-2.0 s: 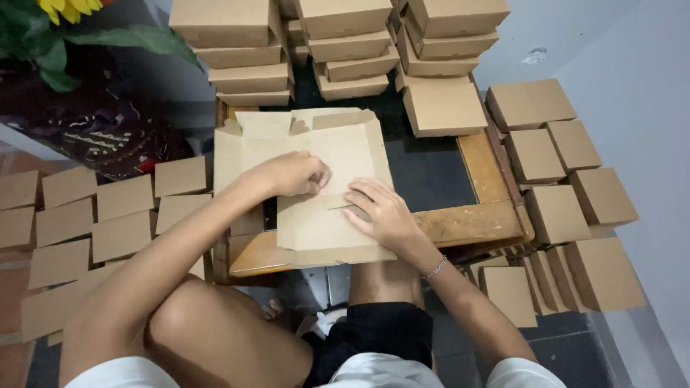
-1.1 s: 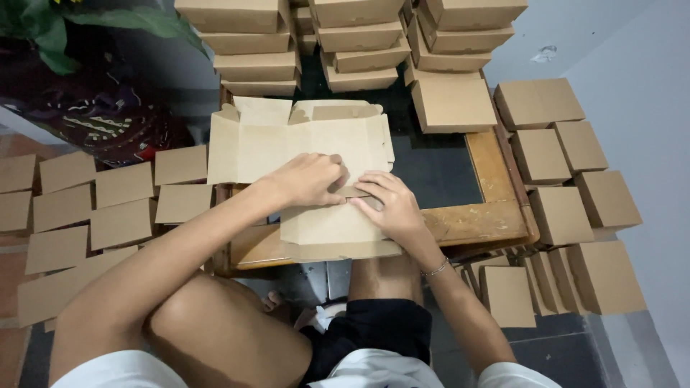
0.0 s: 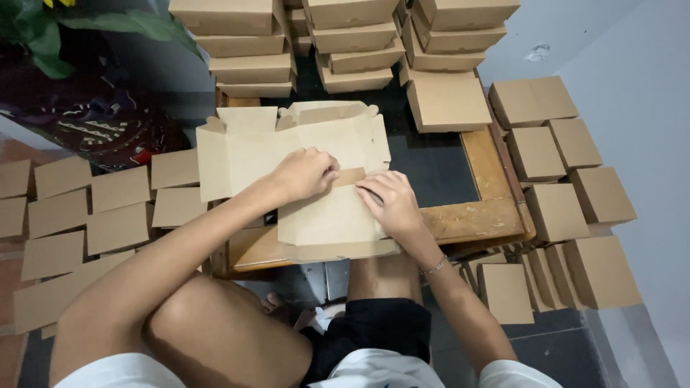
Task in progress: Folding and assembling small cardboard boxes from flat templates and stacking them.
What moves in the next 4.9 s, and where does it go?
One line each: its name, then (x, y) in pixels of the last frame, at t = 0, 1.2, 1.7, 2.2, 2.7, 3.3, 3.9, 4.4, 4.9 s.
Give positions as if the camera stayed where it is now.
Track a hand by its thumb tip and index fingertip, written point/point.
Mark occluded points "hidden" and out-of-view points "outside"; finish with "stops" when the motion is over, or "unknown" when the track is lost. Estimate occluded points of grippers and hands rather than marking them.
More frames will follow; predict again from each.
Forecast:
brown cardboard box template: (291, 154) (281, 155) (278, 155) (277, 155) (276, 155) (275, 155) (279, 156) (272, 162) (264, 154)
left hand: (333, 174)/(329, 180) (316, 181)/(327, 169) (314, 181)/(322, 168) (312, 178)/(313, 170) (312, 164)/(311, 170) (326, 183)/(309, 169) (343, 178)/(319, 164) (353, 178)/(341, 172) (330, 186)/(328, 180)
right hand: (357, 190)/(355, 186) (355, 178)/(358, 177) (347, 179)/(353, 175) (327, 185)/(344, 171) (309, 194)/(330, 173) (343, 180)/(367, 158) (364, 157)/(371, 160) (363, 158)/(367, 162) (345, 196)/(349, 175)

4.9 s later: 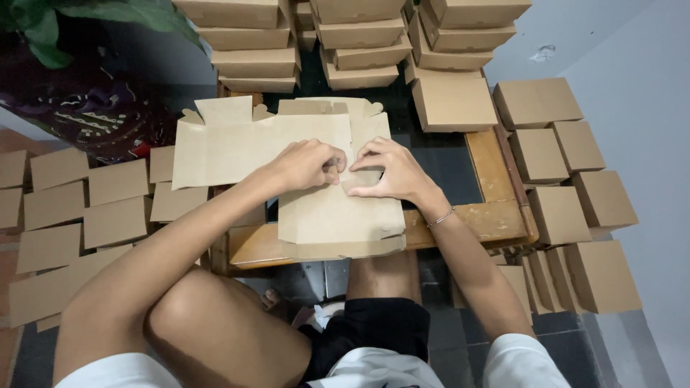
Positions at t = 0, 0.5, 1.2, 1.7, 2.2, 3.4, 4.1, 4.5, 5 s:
left hand: (335, 183)/(333, 177) (338, 190)/(336, 178) (342, 177)/(337, 178) (341, 170)/(339, 166) (340, 171)/(334, 175) (337, 172)/(335, 176) (347, 179)/(330, 171) stops
right hand: (351, 194)/(355, 172) (349, 187)/(353, 173) (354, 170)/(358, 171) (356, 172)/(359, 169) (356, 178)/(359, 173) (345, 182)/(356, 172) (356, 180)/(362, 169) (358, 178)/(363, 168) (351, 150)/(370, 162)

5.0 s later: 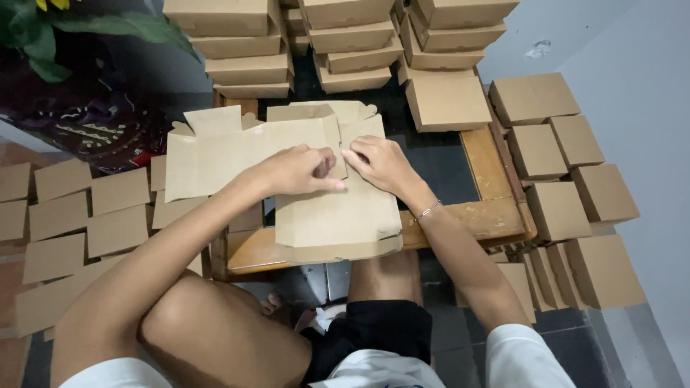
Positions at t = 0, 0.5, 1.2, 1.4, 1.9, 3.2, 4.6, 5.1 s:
brown cardboard box template: (257, 155) (246, 155) (287, 117) (296, 116) (309, 114) (285, 121) stops
left hand: (341, 186)/(326, 176) (279, 194)/(284, 183) (287, 82)/(294, 64) (257, 83)/(250, 71) (330, 115)/(339, 121) (329, 124)/(339, 133) (322, 123)/(326, 129) (334, 124)/(339, 141)
right hand: (345, 152)/(364, 164) (344, 150)/(364, 164) (333, 205)/(332, 154) (322, 220)/(323, 138) (332, 179)/(343, 124) (353, 145)/(358, 120) (356, 151)/(352, 122) (355, 155)/(357, 124)

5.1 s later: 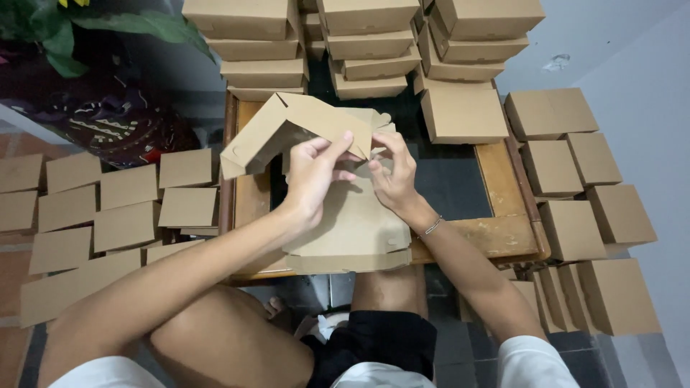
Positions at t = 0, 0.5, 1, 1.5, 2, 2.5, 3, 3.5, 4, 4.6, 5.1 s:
brown cardboard box template: (296, 124) (302, 141) (298, 139) (301, 134) (299, 133) (301, 126) (302, 128) (311, 117) (320, 116) (288, 113) (288, 117)
left hand: (351, 128)/(354, 145) (365, 141)/(366, 149) (359, 150)/(359, 156) (361, 150)/(359, 148) (360, 152)/(360, 153) (362, 148)/(361, 155) (360, 150)/(358, 154) (360, 148)/(356, 146) (368, 141)/(365, 132) (336, 125)/(336, 129) (333, 134)/(331, 131)
right hand: (370, 160)/(373, 129) (373, 160)/(366, 122) (364, 147)/(365, 127) (371, 144)/(374, 124) (368, 145)/(372, 129) (362, 146)/(375, 134) (360, 148)/(372, 140) (360, 154)/(374, 149) (376, 154)/(389, 146) (350, 136)/(370, 135) (344, 134)/(364, 135)

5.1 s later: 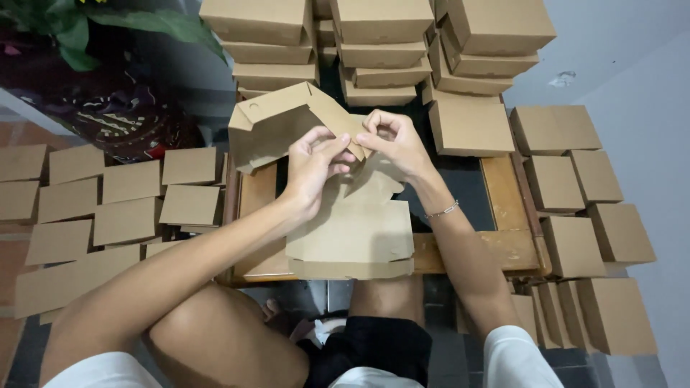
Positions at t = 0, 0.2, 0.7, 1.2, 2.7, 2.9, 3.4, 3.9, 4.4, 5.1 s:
brown cardboard box template: (302, 121) (301, 121) (303, 120) (304, 120) (298, 108) (297, 108) (301, 107) (293, 119) (315, 126) (330, 139)
left hand: (346, 139)/(344, 136) (345, 139)/(343, 138) (345, 140)/(342, 141) (348, 140)/(344, 142) (337, 134)/(334, 115) (337, 134)/(338, 115) (338, 136)/(343, 120) (323, 119)/(321, 105) (346, 140)/(350, 144) (354, 155)/(360, 124)
right hand: (356, 139)/(375, 141) (355, 141)/(376, 142) (356, 144)/(380, 147) (359, 143)/(381, 144) (350, 140)/(355, 122) (348, 141)/(359, 121) (351, 140)/(354, 129) (347, 151)/(343, 141) (363, 149)/(359, 129) (359, 146)/(360, 115)

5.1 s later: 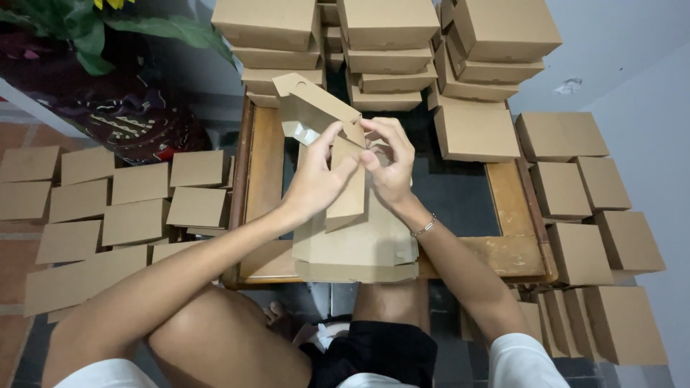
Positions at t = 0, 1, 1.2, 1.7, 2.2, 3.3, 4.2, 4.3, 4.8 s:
brown cardboard box template: (332, 140) (332, 147) (334, 143) (312, 123) (286, 132) (302, 155) (300, 141) (300, 138) (319, 148)
left hand: (356, 156)/(362, 125) (347, 144)/(330, 140) (347, 137)/(346, 134) (331, 113)/(329, 116) (335, 159)/(342, 140) (297, 194)/(310, 179) (339, 167)/(342, 161) (338, 170)/(342, 158) (353, 143)/(353, 156)
right hand: (361, 147)/(362, 116) (357, 139)/(352, 132) (362, 137)/(354, 133) (362, 137)/(358, 122) (357, 137)/(360, 118) (355, 141)/(358, 129) (354, 137)/(365, 137) stops

